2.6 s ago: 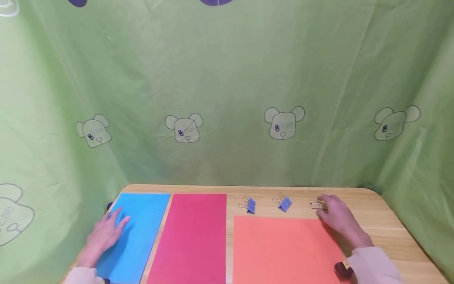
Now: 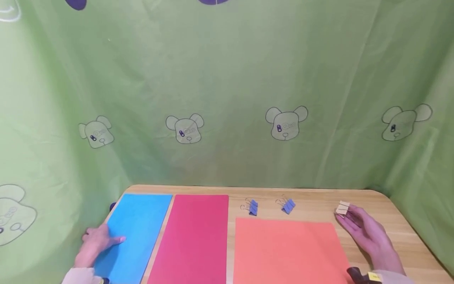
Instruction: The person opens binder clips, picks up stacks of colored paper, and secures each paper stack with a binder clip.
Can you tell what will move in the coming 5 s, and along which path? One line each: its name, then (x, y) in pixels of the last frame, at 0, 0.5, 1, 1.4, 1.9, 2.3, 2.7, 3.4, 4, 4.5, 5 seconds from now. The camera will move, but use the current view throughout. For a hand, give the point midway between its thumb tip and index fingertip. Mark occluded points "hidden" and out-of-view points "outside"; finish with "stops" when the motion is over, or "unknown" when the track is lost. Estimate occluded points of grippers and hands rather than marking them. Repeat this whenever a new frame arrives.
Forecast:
blue paper stack: (134, 235) (132, 235) (133, 235) (128, 222) (141, 203) (169, 202) (203, 208) (220, 217) (222, 220) (220, 217) (218, 221)

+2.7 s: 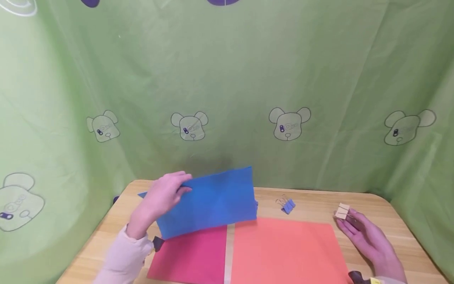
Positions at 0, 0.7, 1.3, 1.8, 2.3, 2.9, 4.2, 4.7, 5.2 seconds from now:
blue paper stack: (204, 204) (220, 213) (222, 216) (220, 213) (218, 218) (221, 241) (223, 198) stops
left hand: (203, 187) (222, 199) (199, 201) (189, 204) (193, 212) (203, 207) (204, 193) stops

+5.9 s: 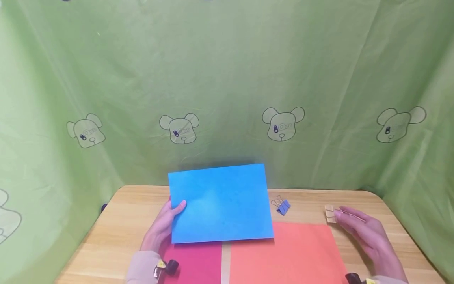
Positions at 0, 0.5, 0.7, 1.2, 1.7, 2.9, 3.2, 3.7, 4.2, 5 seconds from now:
blue paper stack: (220, 204) (220, 204) (220, 204) (221, 205) (223, 205) (231, 209) (234, 211) (237, 211) stops
beige binder clip: (331, 214) (330, 213) (331, 207) (326, 203) (324, 202) (312, 202) (309, 202) (301, 202) (297, 203) (292, 204)
left hand: (199, 199) (200, 200) (199, 200) (201, 200) (204, 203) (208, 203) (211, 204) (214, 205) stops
right hand: (348, 210) (346, 209) (347, 205) (345, 202) (344, 201) (331, 201) (328, 200) (320, 200) (317, 201) (311, 201)

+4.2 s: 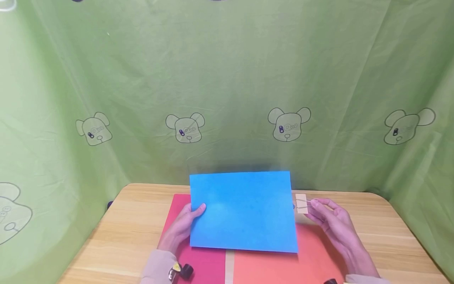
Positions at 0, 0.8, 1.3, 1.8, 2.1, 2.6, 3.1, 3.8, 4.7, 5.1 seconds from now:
blue paper stack: (242, 211) (245, 211) (245, 211) (246, 211) (246, 211) (247, 212) (248, 212) (255, 233) (250, 250) (247, 252)
beige binder clip: (302, 204) (297, 205) (296, 205) (294, 205) (294, 205) (295, 206) (295, 206) (297, 209) (280, 217) (277, 219)
left hand: (219, 203) (221, 204) (222, 204) (222, 205) (223, 204) (223, 205) (224, 207) (227, 208) (246, 221) (244, 219)
right hand: (322, 202) (317, 202) (315, 203) (314, 203) (314, 203) (313, 203) (313, 202) (312, 199) (294, 203) (290, 204)

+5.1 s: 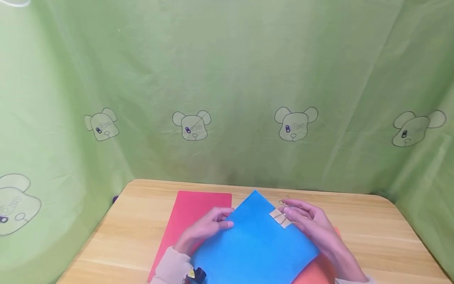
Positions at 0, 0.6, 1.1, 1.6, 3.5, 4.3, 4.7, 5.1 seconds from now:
blue paper stack: (250, 250) (213, 232) (182, 221) (163, 222) (127, 240) (127, 236) stops
beige binder clip: (281, 218) (240, 186) (201, 170) (179, 170) (142, 195) stops
blue binder clip: hidden hidden (256, 206) (256, 206) (256, 210) (265, 208) (268, 211) (275, 212)
left hand: (248, 218) (213, 195) (178, 188) (158, 192) (123, 212) (138, 214) (164, 206) (188, 204)
right hand: (295, 204) (293, 197) (274, 198) (261, 198) (266, 203) (275, 198) (277, 197) (282, 197)

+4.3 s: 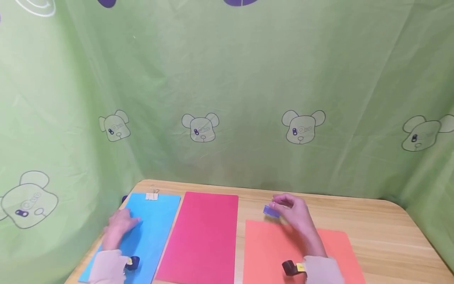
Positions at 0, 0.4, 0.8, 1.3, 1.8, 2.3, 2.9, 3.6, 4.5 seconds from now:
crimson paper stack: (204, 235) (204, 235) (204, 235) (204, 235) (219, 224) (217, 223) (221, 211) (222, 178) hidden
blue binder clip: (272, 211) (275, 213) (282, 215) (293, 218) (292, 218) stops
left hand: (147, 214) (172, 206) (195, 205) (203, 217) (203, 217) (201, 208) (204, 198) (200, 173) (217, 202)
right hand: (281, 200) (283, 200) (288, 200) (298, 203) stops

